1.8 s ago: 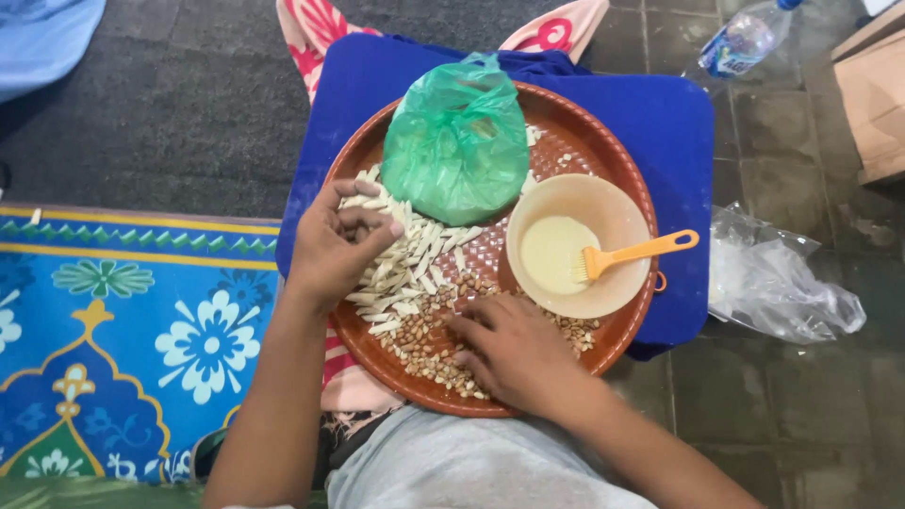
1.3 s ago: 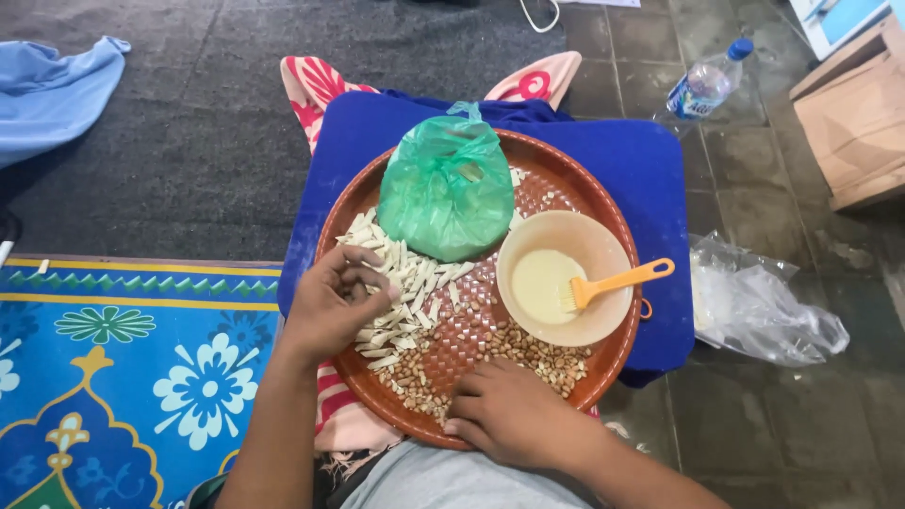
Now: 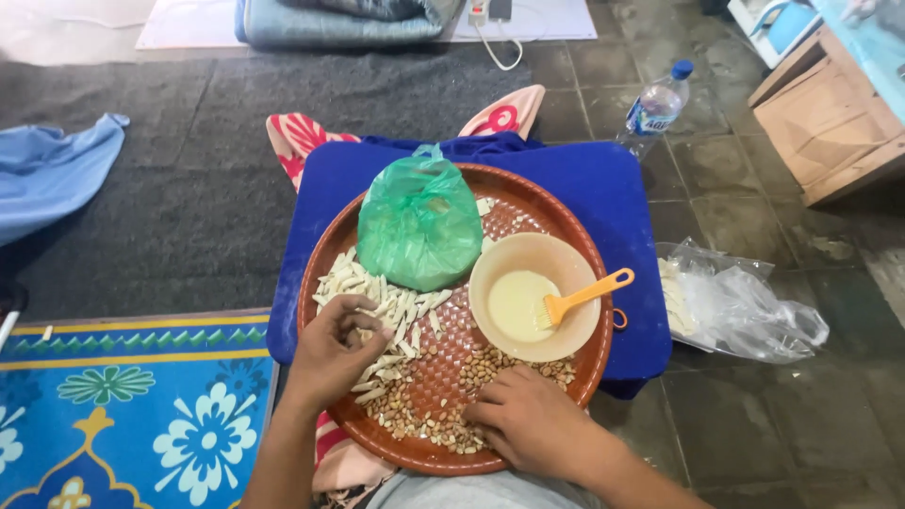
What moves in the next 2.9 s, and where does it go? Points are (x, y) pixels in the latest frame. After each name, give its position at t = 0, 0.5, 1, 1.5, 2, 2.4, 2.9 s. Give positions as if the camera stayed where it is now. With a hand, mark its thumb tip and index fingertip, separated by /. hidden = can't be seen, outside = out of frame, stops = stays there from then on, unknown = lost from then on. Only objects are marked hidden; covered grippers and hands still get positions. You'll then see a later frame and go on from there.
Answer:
pile of peanuts: (460, 402) (461, 399) (464, 414) (455, 418) (462, 412) (487, 400) (485, 393)
left hand: (384, 338)/(374, 308) (405, 339)/(389, 302) (338, 313)/(304, 276) (324, 322)/(316, 281) (356, 336)/(346, 305) (456, 446)/(463, 430) (468, 434)/(462, 429)
right hand: (484, 431)/(471, 418) (490, 420)/(475, 404) (492, 429)/(485, 415) (485, 429)/(472, 408) (498, 433)/(488, 406) (517, 421)/(512, 406) (508, 415)/(500, 398)

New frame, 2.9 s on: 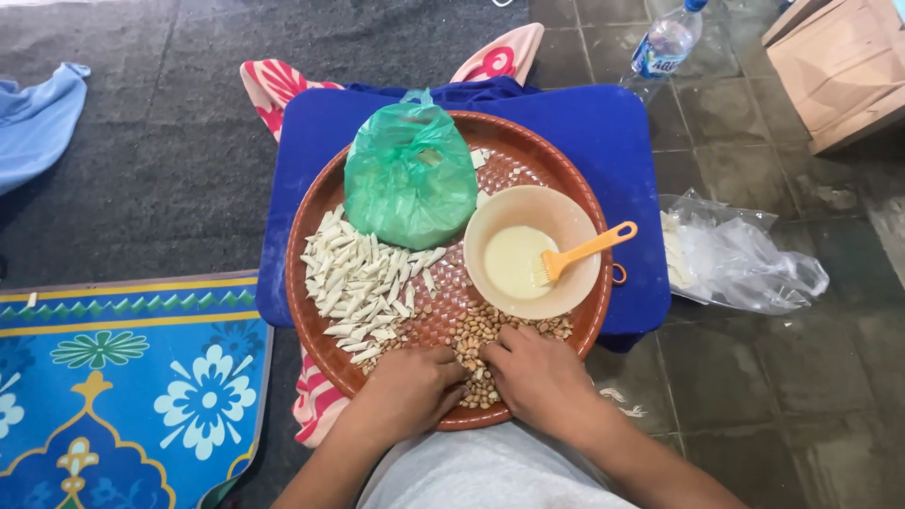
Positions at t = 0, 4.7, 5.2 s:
pile of peanuts: (475, 349) (436, 369) (436, 369)
left hand: (457, 390)/(452, 385) (425, 170)/(433, 158) (433, 162)/(439, 156)

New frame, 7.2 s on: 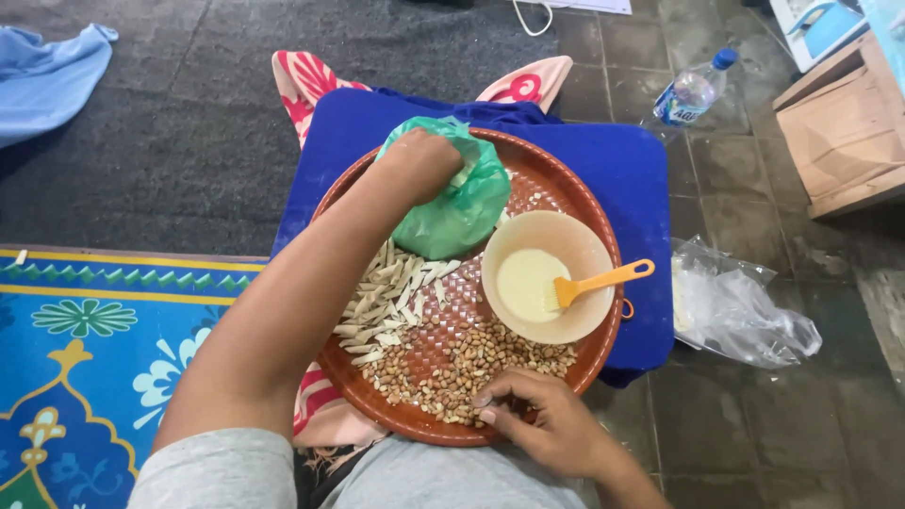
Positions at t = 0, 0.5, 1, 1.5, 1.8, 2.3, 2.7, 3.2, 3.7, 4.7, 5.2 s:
left hand: (442, 171)/(442, 173) (439, 168)/(447, 164) (436, 164)/(446, 161) (446, 161)/(443, 163) (448, 164)/(444, 164) (449, 161)/(447, 163) (448, 166)/(454, 158) (435, 167)/(448, 161) (441, 155)/(455, 146) (428, 165)/(438, 146) (410, 225)/(443, 205)

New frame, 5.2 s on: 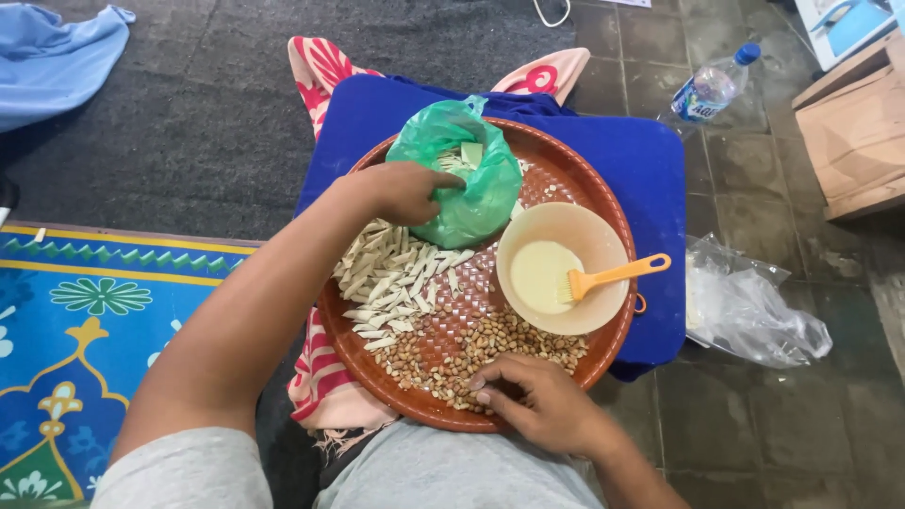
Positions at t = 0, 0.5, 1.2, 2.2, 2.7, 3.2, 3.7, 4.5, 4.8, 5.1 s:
small square dough wrapper: hidden (427, 167) hidden (446, 203) (511, 308) (527, 314) (527, 317) (524, 321) stops
left hand: (422, 205)/(456, 186) (429, 157)/(437, 165) (446, 140)/(493, 70) (434, 208)/(447, 190) (497, 316)/(498, 298) (516, 333)/(515, 315) (519, 331)/(525, 325) (522, 337)/(523, 333) stops
right hand: (486, 398)/(478, 390) (492, 397)/(484, 389) (493, 397)/(482, 388) (502, 376)/(494, 369) (525, 333)/(536, 322) (527, 328)/(537, 317) (531, 331)/(539, 323) (526, 338)/(535, 331) (529, 342)/(544, 325) (534, 340)/(547, 309)

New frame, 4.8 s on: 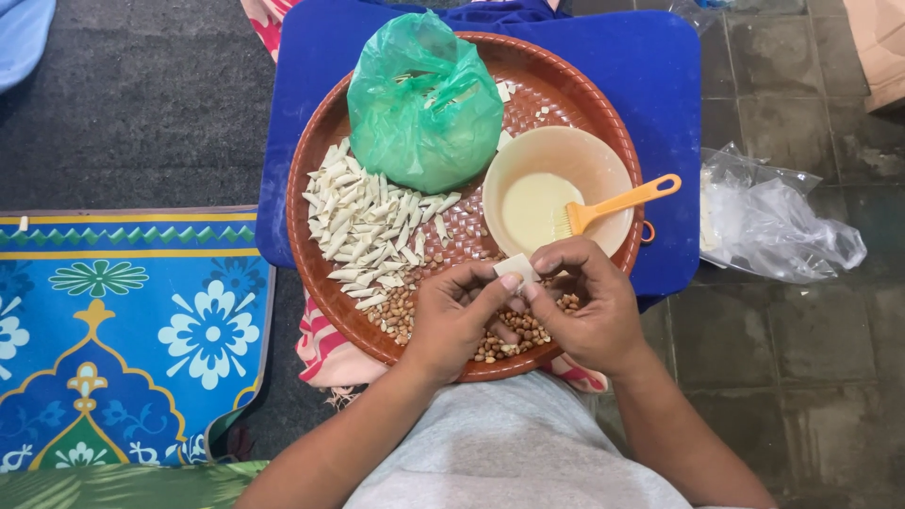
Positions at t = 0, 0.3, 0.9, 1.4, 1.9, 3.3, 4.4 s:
small square dough wrapper: (516, 270) (519, 270) (524, 271) (526, 271) (531, 277) (498, 208) (511, 193)
left hand: (513, 281)/(513, 275) (514, 284)/(514, 277) (515, 285)/(513, 283) (516, 289)/(510, 293) (521, 295)/(516, 291) (492, 214)/(486, 216) (507, 205)/(500, 197)
right hand: (526, 289)/(541, 269) (532, 286)/(545, 250) (534, 286)/(546, 250) (536, 283)/(541, 253) (535, 288)/(536, 255) (633, 196)/(642, 185) (621, 226)/(612, 216)

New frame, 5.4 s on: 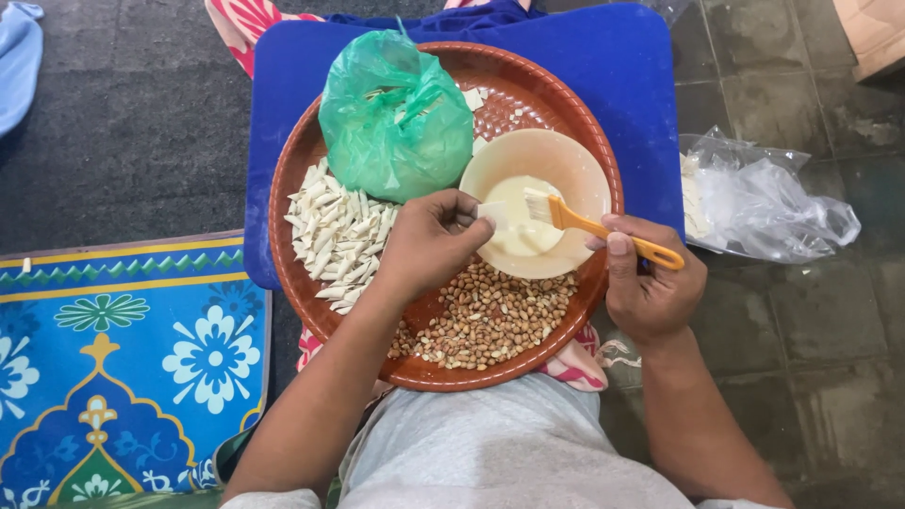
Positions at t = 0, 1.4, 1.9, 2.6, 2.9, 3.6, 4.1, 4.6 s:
orange pastry brush: (591, 228) (617, 236) (596, 233) (573, 240) (600, 227) (628, 200) (619, 192) (618, 185)
small square dough wrapper: (493, 216) (503, 220) (500, 217) (508, 217) (509, 214) (515, 219) (507, 215) (524, 229)
left hand: (484, 226)/(481, 221) (492, 229)/(488, 225) (491, 226)/(484, 220) (503, 225)/(492, 218) (492, 222)/(493, 219) (496, 227)/(502, 224) (497, 219)/(499, 220) (510, 232)/(509, 231)
right hand: (614, 232)/(601, 220) (649, 251)/(634, 229) (627, 241)/(608, 230) (593, 241)/(574, 236) (630, 222)/(607, 219) (664, 179)/(627, 185) (671, 170)/(634, 175) (667, 164)/(634, 170)

